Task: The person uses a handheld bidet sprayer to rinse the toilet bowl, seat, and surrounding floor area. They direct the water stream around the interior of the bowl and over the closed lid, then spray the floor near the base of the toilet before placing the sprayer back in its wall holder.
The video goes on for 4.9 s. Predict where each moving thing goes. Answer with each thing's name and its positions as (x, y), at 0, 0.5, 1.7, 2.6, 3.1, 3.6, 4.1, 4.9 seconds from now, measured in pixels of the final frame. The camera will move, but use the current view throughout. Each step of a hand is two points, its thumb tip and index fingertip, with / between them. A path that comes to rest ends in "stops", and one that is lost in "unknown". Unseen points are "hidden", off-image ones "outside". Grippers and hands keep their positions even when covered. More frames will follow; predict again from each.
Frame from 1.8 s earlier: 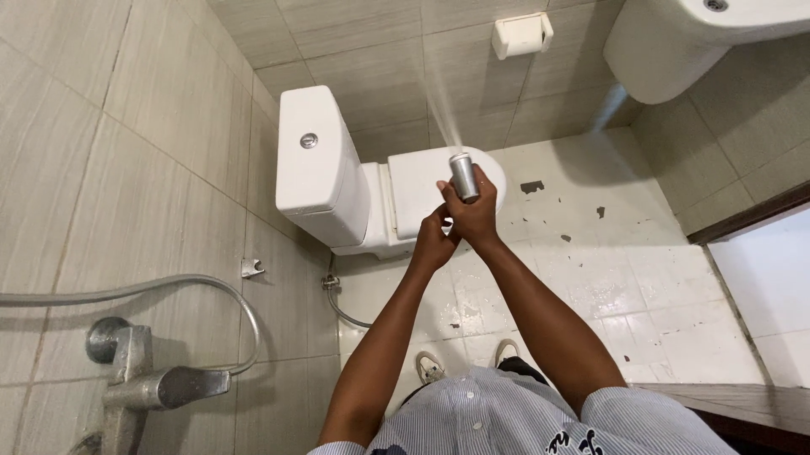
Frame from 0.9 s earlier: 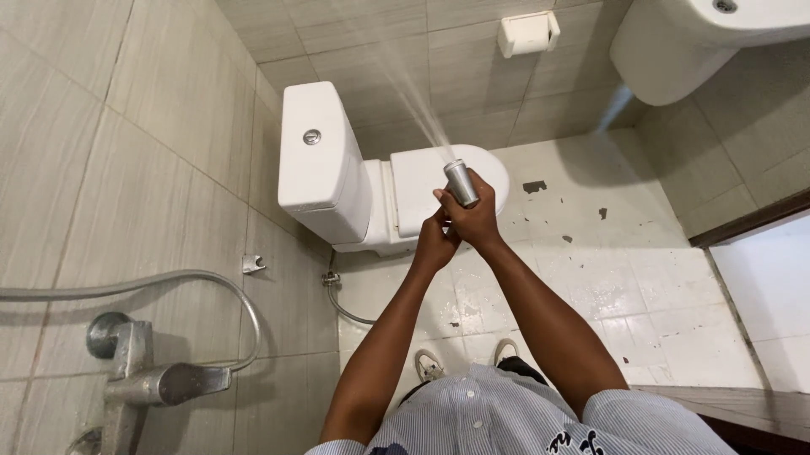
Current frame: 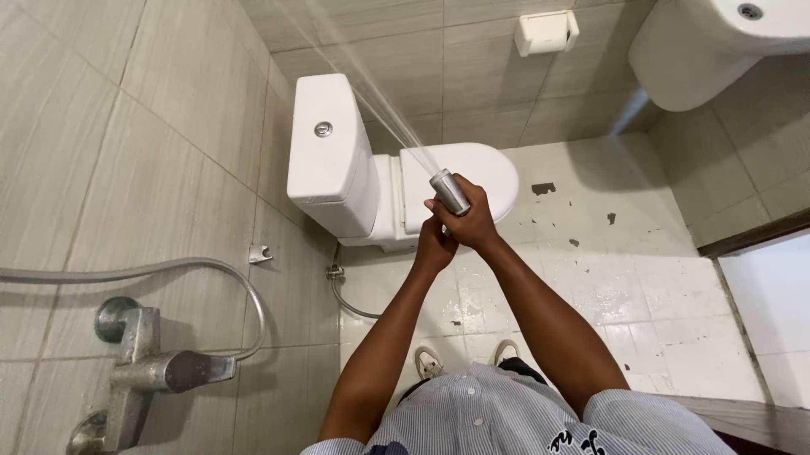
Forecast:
chrome bidet sprayer with hose: (451, 193) (497, 183) (510, 186) (493, 188) (550, 184) (539, 182) (496, 183) (449, 157)
left hand: (458, 229)/(460, 211) (474, 230)/(476, 202) (483, 232)/(483, 211) (477, 233)/(474, 219) (511, 223)/(511, 201) (517, 225)/(511, 208) (486, 223)/(485, 204) (450, 195)/(444, 189)
right hand: (425, 204)/(435, 194) (470, 180)/(481, 185) (483, 184)/(492, 186) (466, 189)/(477, 191) (526, 174)/(534, 180) (518, 182)/(528, 185) (477, 183)/(488, 184) (431, 166)/(438, 163)

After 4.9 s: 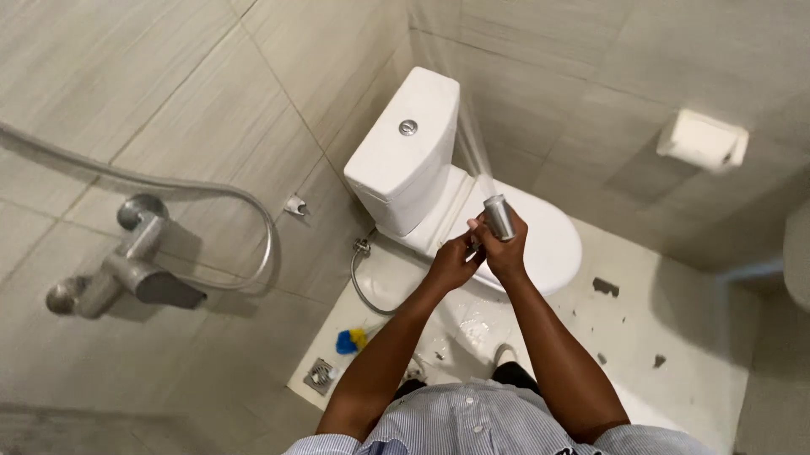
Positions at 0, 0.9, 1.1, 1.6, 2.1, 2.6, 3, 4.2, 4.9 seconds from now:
chrome bidet sprayer with hose: (499, 219) (508, 223) (492, 255) (558, 226) (522, 256) (505, 257) (493, 271) (497, 287) (489, 255)
left hand: (482, 253)/(481, 242) (489, 258)/(483, 247) (483, 278)/(479, 262) (527, 266)/(521, 244) (526, 276)/(513, 256) (501, 296)/(485, 275) (510, 313)/(495, 289) (519, 336)/(504, 320) (517, 292)/(497, 280)
right hand: (472, 221)/(481, 222) (486, 233)/(491, 231) (472, 268)/(479, 261) (536, 231)/(541, 231) (510, 273)/(514, 266) (487, 274)/(496, 271) (480, 293)/(491, 290) (483, 308)/(493, 305) (484, 278)/(494, 273)

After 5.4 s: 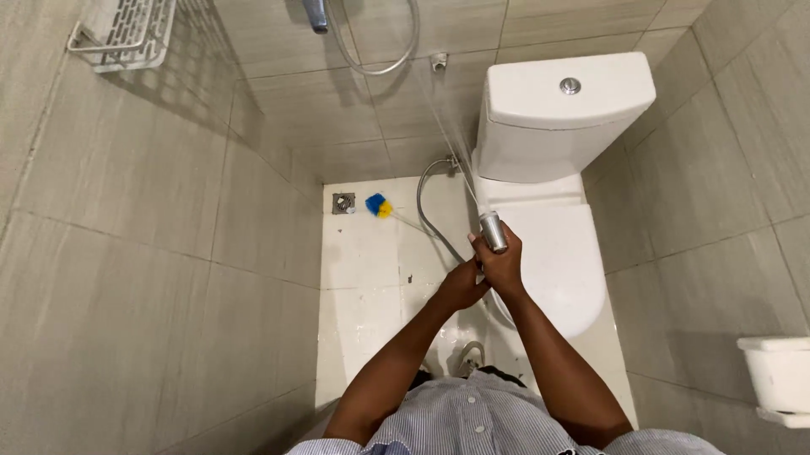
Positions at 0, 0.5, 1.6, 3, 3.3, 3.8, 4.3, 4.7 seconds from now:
chrome bidet sprayer with hose: (492, 233) (464, 250) (491, 239) (481, 240) (479, 237) (467, 247) (461, 258) (472, 245)
left hand: (492, 283)/(488, 261) (456, 290)/(453, 266) (501, 263)/(496, 250) (489, 270)/(476, 248) (480, 270)/(468, 238) (479, 278)/(470, 253) (485, 281)/(478, 261) (479, 278)/(468, 254)
right hand: (470, 236)/(478, 237) (437, 252)/(446, 252) (472, 248)/(481, 241) (460, 251)/(469, 243) (456, 243)/(465, 240) (447, 260)/(454, 251) (443, 270)/(451, 264) (449, 258)/(458, 249)

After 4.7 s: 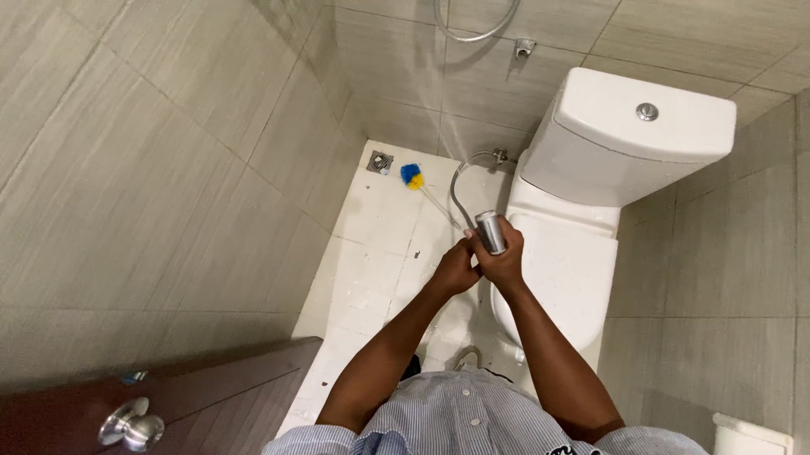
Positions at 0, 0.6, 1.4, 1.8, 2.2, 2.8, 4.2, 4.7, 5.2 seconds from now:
left hand: (486, 267)/(483, 241) (486, 258)/(484, 229) (485, 268)/(481, 246) (482, 266)/(480, 240) (480, 268)/(478, 249) (481, 266)/(480, 247) (485, 266)/(481, 250) (482, 269)/(479, 253) (481, 272)/(477, 258)

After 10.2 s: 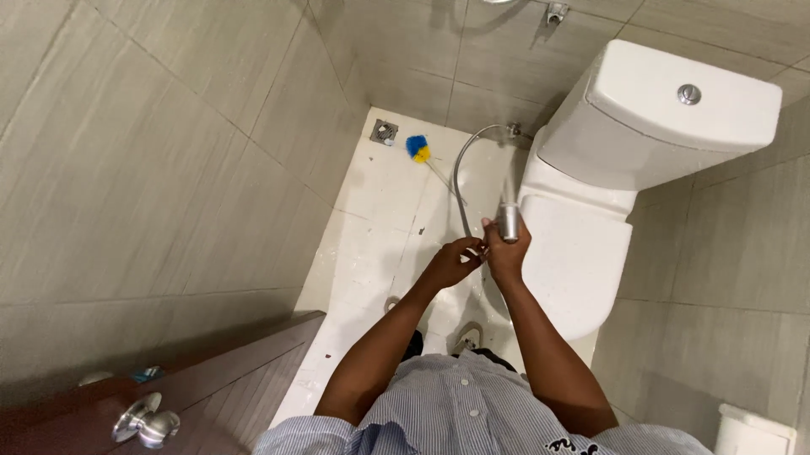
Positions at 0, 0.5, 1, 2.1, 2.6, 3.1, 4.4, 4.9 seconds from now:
chrome bidet sprayer with hose: (509, 224) (523, 220) (498, 221) (516, 190) (483, 200) (469, 205) (465, 207) (480, 195)
left hand: (481, 259)/(484, 246) (479, 260)/(478, 248) (465, 261)/(465, 249) (467, 241)/(465, 226) (479, 241)/(477, 231) (476, 244)/(471, 234) (460, 245)/(457, 236) (447, 240)/(448, 229)
right hand: (485, 220)/(493, 218) (496, 215)/(506, 220) (471, 217)/(480, 219) (487, 188)/(499, 191) (465, 209)/(470, 199) (456, 219)/(462, 213) (450, 217)/(455, 211) (455, 199)/(464, 201)

